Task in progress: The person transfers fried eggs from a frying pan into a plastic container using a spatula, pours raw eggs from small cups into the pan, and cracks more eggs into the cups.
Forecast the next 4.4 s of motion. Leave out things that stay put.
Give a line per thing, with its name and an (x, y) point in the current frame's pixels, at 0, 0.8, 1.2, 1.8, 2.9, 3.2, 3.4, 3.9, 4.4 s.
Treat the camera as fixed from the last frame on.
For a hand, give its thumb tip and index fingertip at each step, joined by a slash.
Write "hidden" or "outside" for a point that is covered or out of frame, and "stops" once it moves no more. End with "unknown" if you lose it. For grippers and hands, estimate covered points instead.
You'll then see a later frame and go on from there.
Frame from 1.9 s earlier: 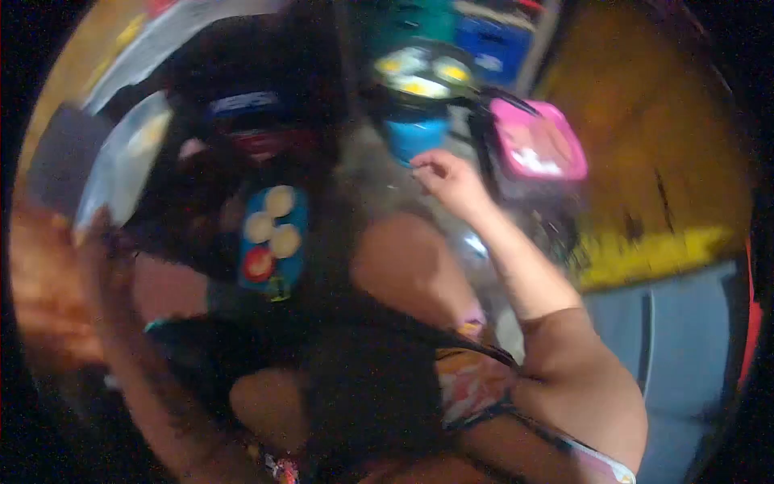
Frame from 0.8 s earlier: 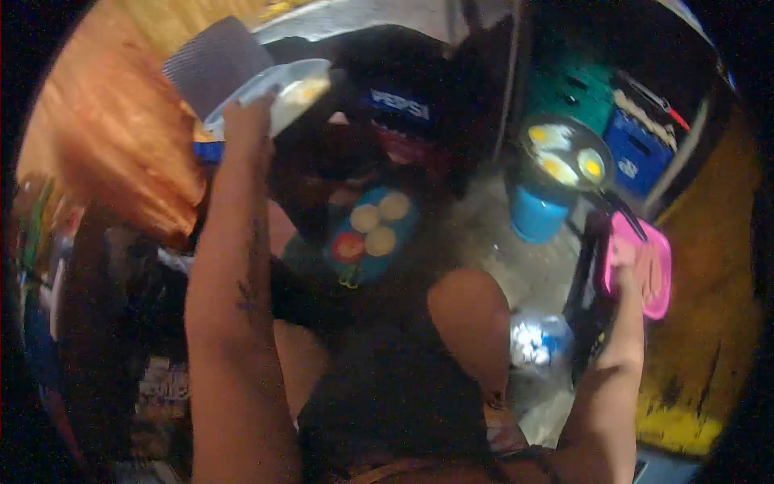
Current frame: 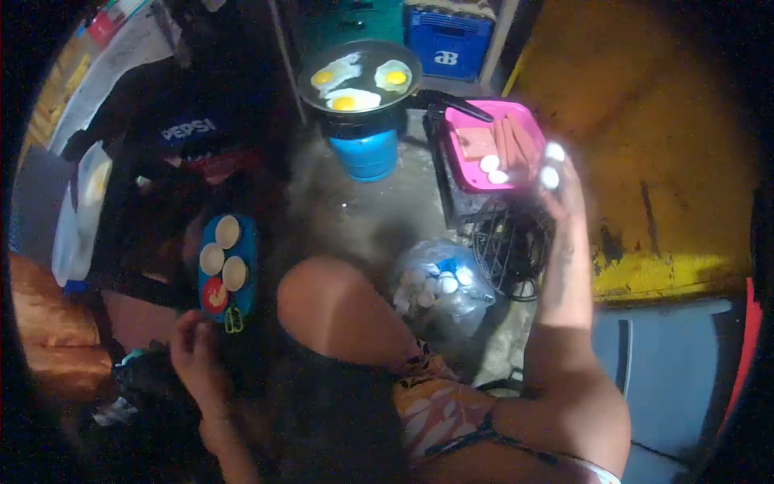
white egg: (554, 152) (257, 318) (214, 351) (207, 345) (153, 307) (144, 273) (172, 262) (196, 267) hidden
white egg: (490, 163) hidden hidden (505, 183) (185, 258) (195, 253) (203, 254) (204, 248) (209, 254)
white egg: (549, 178) hidden hidden (511, 221) (200, 263) (209, 260) (212, 261) (218, 247) (225, 253)
left hand: (205, 328)/(196, 315) (272, 319)/(258, 300) (226, 346)/(212, 336) (217, 347)/(205, 335) (157, 307)/(144, 298) (155, 276)/(135, 269) (180, 263)/(167, 253) (189, 264)/(189, 256) (210, 257)/(205, 252)
right hand: (548, 159)/(546, 147) (485, 151)/(491, 140) (485, 155)/(489, 140) (514, 181)/(487, 174) (179, 256)/(183, 259) (191, 249)/(190, 256) (193, 252)/(195, 258) (201, 245)/(202, 242) (211, 255)/(207, 252)

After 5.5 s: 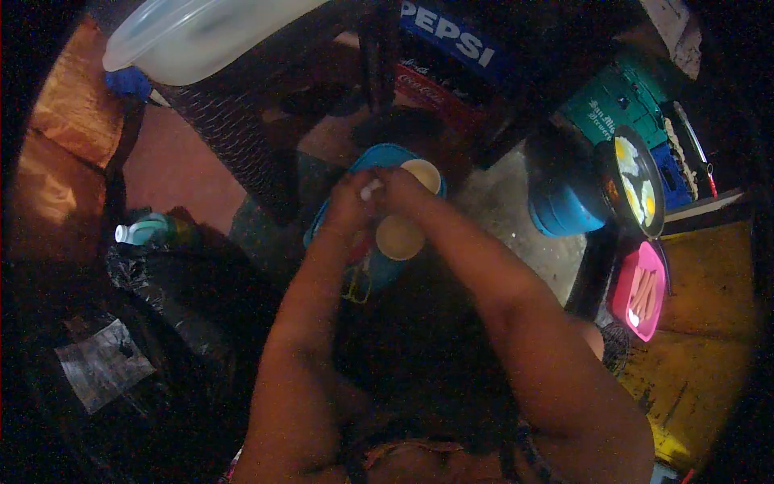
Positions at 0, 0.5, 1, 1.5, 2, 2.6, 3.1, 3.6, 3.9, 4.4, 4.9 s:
white egg: hidden hidden hidden (351, 223) (313, 335) (356, 349) (356, 324) (408, 379) (406, 329) (400, 231) (401, 216)
white egg: (370, 189) (374, 188) (371, 181) (382, 182) (647, 392) hidden hidden hidden hidden hidden hidden
white egg: hidden hidden hidden (389, 234) (626, 418) (592, 369) (536, 299) (413, 280) (417, 293) (435, 265) hidden
left hand: (382, 197)/(376, 174) (372, 197)/(375, 176) (350, 196)/(354, 180) (392, 214)/(375, 177) (315, 315)/(314, 306) (362, 334)/(356, 321) (379, 332)/(361, 305) (419, 379)/(398, 374) (427, 343)/(406, 304) (394, 234)/(394, 220) (403, 234)/(397, 210)
right hand: (370, 207)/(368, 177) (376, 206)/(376, 174) (380, 188)/(385, 162) (380, 217)/(371, 162) (631, 411)/(652, 377) (607, 360)/(627, 346) (545, 275)/(552, 241) (400, 281)/(389, 259) (416, 280)/(396, 265) (409, 257)/(399, 224) (401, 228)/(401, 203)

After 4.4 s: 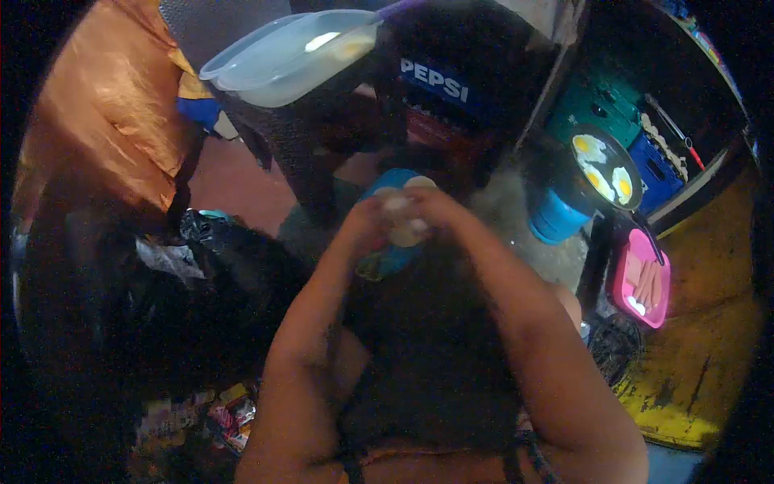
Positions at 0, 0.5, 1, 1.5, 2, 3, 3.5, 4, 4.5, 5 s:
white egg: (395, 206) (405, 211) (418, 206) (426, 203) (426, 201) (431, 197) (430, 196) (431, 195) (434, 192) (437, 193)
white egg: (418, 226) hidden hidden hidden hidden (440, 215) (440, 215) (439, 214) (441, 211) (445, 213)
left hand: (392, 209)/(394, 205) (404, 220)/(401, 205) (397, 241)/(398, 235) (396, 236)/(398, 231) (393, 240)/(395, 233) (391, 248)/(393, 235) (393, 246)/(389, 229) (389, 250)/(390, 245) (405, 257)/(398, 246) (406, 265)/(397, 224)
right hand: (397, 216)/(394, 201) (406, 222)/(407, 205) (422, 213)/(425, 203) (426, 209)/(430, 199) (424, 210)/(431, 196) (429, 202)/(433, 193) (429, 200)/(433, 193) (428, 199)/(432, 193) (430, 196)/(435, 188) (434, 197)/(439, 194)

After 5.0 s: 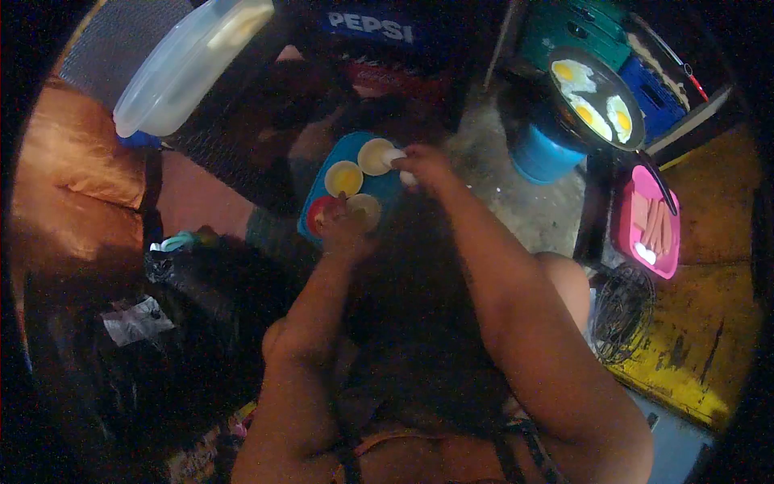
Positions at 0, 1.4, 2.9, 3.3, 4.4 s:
white egg: (394, 157) (360, 193) (354, 201) (352, 196) (617, 326)
white egg: (409, 178) hidden hidden hidden (606, 358)
left hand: (375, 245)/(356, 201) (356, 205)/(349, 188) (352, 215)/(349, 200) (340, 212)/(334, 193) (501, 272)/(497, 232)
right hand: (391, 163)/(398, 156) (361, 204)/(360, 185) (362, 205)/(361, 197) (365, 195)/(367, 185) (606, 346)/(620, 310)

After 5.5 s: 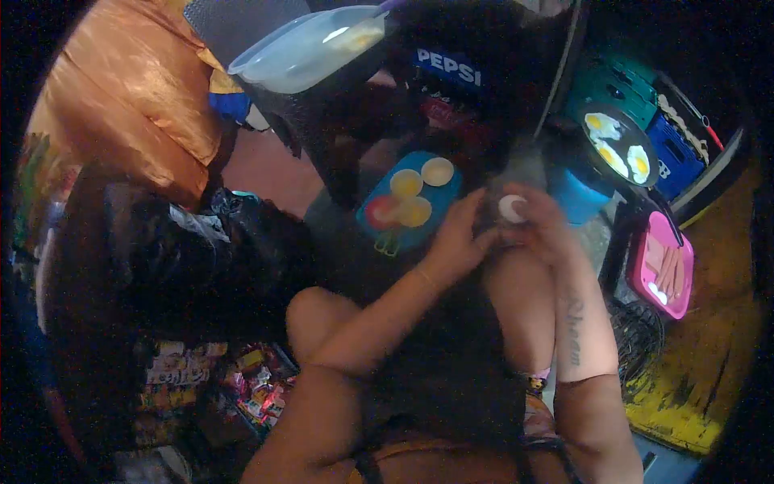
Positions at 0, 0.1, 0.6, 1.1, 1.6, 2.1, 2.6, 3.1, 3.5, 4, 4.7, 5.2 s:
white egg: (513, 208) (516, 204) (521, 111) (501, 61) (432, 149) (444, 162) (444, 165) (441, 162) (438, 160) (436, 160) (448, 132) (616, 276)
left hand: (496, 235)/(486, 194) (480, 242)/(471, 213) (435, 252)/(431, 239) (423, 241)/(422, 229) (434, 156)/(425, 147) (451, 172)/(442, 160) (446, 174)/(445, 170) (442, 171)/(438, 163) (441, 168)/(435, 160) (430, 169)/(430, 160) (448, 144)/(437, 121) (420, 187)/(424, 161)
right hand: (516, 204)/(508, 187) (523, 198)/(511, 187) (517, 117)/(523, 97) (505, 72)/(494, 59) (430, 155)/(425, 149) (438, 170)/(434, 166) (437, 176)/(436, 171) (437, 173)/(435, 168) (441, 171)/(437, 165) (442, 167)/(437, 159) (442, 150)/(434, 127) (605, 289)/(609, 259)

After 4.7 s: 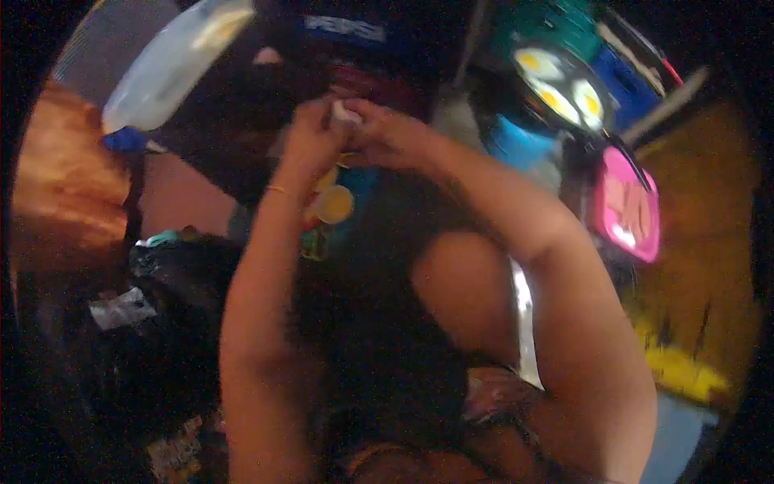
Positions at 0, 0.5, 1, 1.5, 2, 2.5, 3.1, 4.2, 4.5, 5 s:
white egg: (346, 114) (590, 260) hidden hidden hidden hidden hidden hidden hidden hidden
left hand: (350, 128)/(332, 101) (319, 208)/(316, 170) (219, 225)/(215, 216) (206, 217)/(200, 206) (216, 206)/(214, 198) (225, 200)/(223, 192) (230, 199)/(227, 189) (237, 194)/(234, 185) (232, 193)/(230, 185) (233, 187)/(232, 181)
right hand: (341, 142)/(327, 112) (578, 280)/(579, 240) (530, 181)/(551, 163) (300, 184)/(299, 172) (289, 190)/(296, 186) (321, 151)/(324, 143) (286, 193)/(294, 183) (296, 193)/(299, 185) (292, 175)/(304, 165) (337, 170)/(342, 167)

